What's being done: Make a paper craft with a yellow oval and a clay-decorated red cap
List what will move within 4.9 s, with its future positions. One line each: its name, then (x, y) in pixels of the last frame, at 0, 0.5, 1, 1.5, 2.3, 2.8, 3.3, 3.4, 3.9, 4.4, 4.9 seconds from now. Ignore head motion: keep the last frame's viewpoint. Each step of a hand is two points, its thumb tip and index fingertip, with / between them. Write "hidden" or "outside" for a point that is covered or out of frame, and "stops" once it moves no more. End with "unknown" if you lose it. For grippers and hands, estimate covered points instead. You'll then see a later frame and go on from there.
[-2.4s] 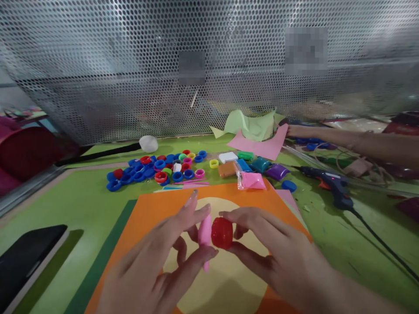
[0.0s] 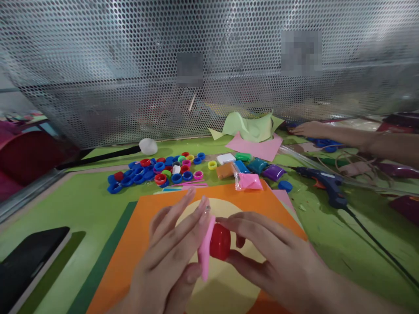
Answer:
red bottle cap: (220, 242) (222, 242) (222, 236) (221, 227) (220, 230) (218, 234) (214, 244) (215, 242) (217, 239) (218, 244) (219, 243)
pink clay piece: (206, 248) (208, 245) (208, 237) (207, 230) (208, 232) (206, 238) (203, 250) (202, 248) (203, 245) (203, 251) (204, 249)
right hand: (230, 249)/(219, 226) (228, 251)/(222, 229) (229, 247)/(220, 224) (236, 235)/(218, 215) (247, 244)/(220, 220) (243, 246)/(218, 223) (241, 257)/(214, 232) (242, 257)/(214, 232) (241, 251)/(217, 231) (232, 251)/(216, 231) (234, 247)/(217, 230)

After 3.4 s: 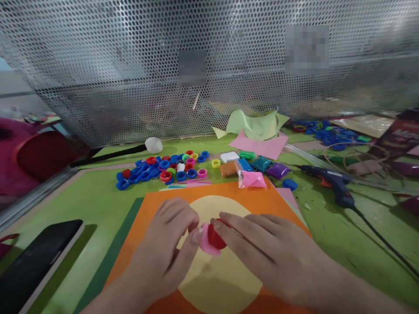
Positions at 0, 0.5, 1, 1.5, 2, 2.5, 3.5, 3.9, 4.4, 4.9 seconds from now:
red bottle cap: (217, 235) (220, 233) (220, 238) (221, 236) (222, 234) (221, 229) (219, 235) (218, 237) (218, 236) (215, 245)
pink clay piece: (206, 241) (206, 238) (206, 243) (207, 241) (206, 238) (208, 233) (205, 239) (205, 241) (204, 239) (201, 248)
left hand: (196, 224)/(195, 242) (193, 221)/(201, 209) (194, 229)/(199, 208) (198, 233)/(205, 212) (192, 231)/(197, 208) (206, 223)/(202, 246) (188, 222)/(190, 230) (200, 221)/(197, 242) (194, 222)/(201, 234) (192, 215)/(205, 219)
right hand: (244, 250)/(216, 226) (243, 244)/(220, 225) (234, 244)/(219, 225) (236, 240)/(220, 224) (237, 239)/(221, 222) (245, 237)/(223, 221) (238, 242)/(221, 225) (241, 242)/(221, 226) (238, 240)/(221, 228) (234, 248)/(219, 236)

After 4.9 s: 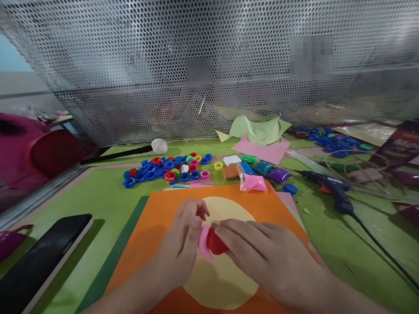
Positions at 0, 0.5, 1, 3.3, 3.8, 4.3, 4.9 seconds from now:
red bottle cap: (217, 241) (231, 215) (234, 219) (226, 232) stops
pink clay piece: (204, 243) (218, 216) (219, 216) (224, 245) stops
left hand: (196, 213)/(207, 218) (206, 215)/(212, 196) (206, 234)/(202, 189) (217, 233)/(220, 210) (216, 231)/(220, 210) (224, 233)/(221, 210) (215, 228)/(210, 211)
right hand: (234, 245)/(220, 234) (243, 220)/(233, 208) (241, 227)/(234, 211) (316, 187)/(308, 172) unknown

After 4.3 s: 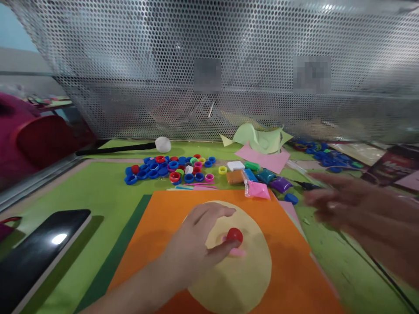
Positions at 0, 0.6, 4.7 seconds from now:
left hand: (236, 237)/(233, 214) (235, 231)/(232, 214) (207, 241)/(205, 209)

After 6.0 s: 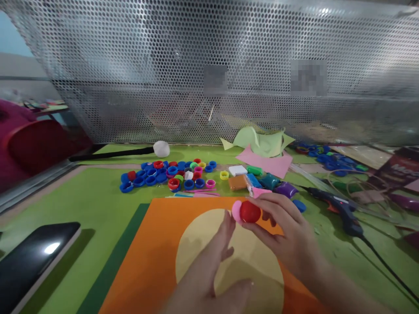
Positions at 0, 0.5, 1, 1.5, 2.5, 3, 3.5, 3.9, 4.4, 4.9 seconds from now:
red bottle cap: (250, 212) (258, 220) (257, 221) (250, 222) (248, 238) (248, 238) (247, 235) (246, 232) (246, 234) (247, 237)
pink clay piece: (237, 211) (243, 217) (242, 218) (237, 225) (238, 254) (239, 254) (237, 249) (238, 247) (236, 246) (232, 241)
left hand: (244, 280)/(228, 214) (256, 297)/(232, 217) (236, 270)/(233, 212) (230, 261)/(234, 212) (235, 268)/(230, 247) (239, 281)/(231, 241) (237, 278)/(231, 231) (238, 289)/(230, 238) (235, 284)/(232, 235) (242, 269)/(240, 285)
right hand: (251, 219)/(250, 202) (255, 226)/(263, 215) (254, 229)/(262, 219) (255, 229)/(248, 211) (262, 239)/(242, 227) (262, 239)/(242, 229) (259, 240)/(244, 226) (256, 242)/(241, 224) (258, 242)/(242, 223) (247, 249)/(243, 222)

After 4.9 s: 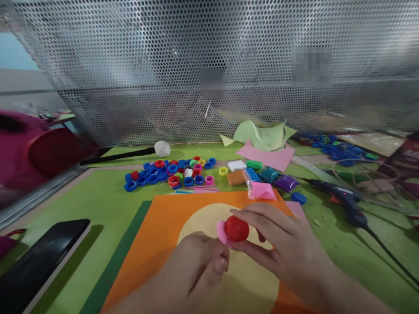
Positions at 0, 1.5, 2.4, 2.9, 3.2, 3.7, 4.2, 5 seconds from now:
red bottle cap: (236, 229) (241, 230) (229, 244) (238, 247) (238, 247) (238, 247) (238, 247) hidden
pink clay piece: (223, 233) (227, 234) (216, 255) (234, 259) (234, 259) (234, 259) (234, 259) hidden
plastic packet of pink clay: (261, 190) (261, 190) (261, 190) (261, 190) (258, 189) (233, 215) (228, 225) (224, 221)
left hand: (228, 258)/(231, 274) (246, 273)/(232, 288) (246, 286)/(214, 276) (202, 228)/(193, 241) (209, 227)/(196, 242) (214, 220)/(219, 230) (218, 229)/(211, 246) (234, 256)/(237, 267)
right hand: (237, 239)/(234, 214) (238, 236)/(248, 227) (232, 257)/(225, 236) (241, 231)/(235, 218) (266, 194)/(259, 178) (242, 222)/(231, 205) (239, 235)/(233, 206) (238, 243)/(237, 256)

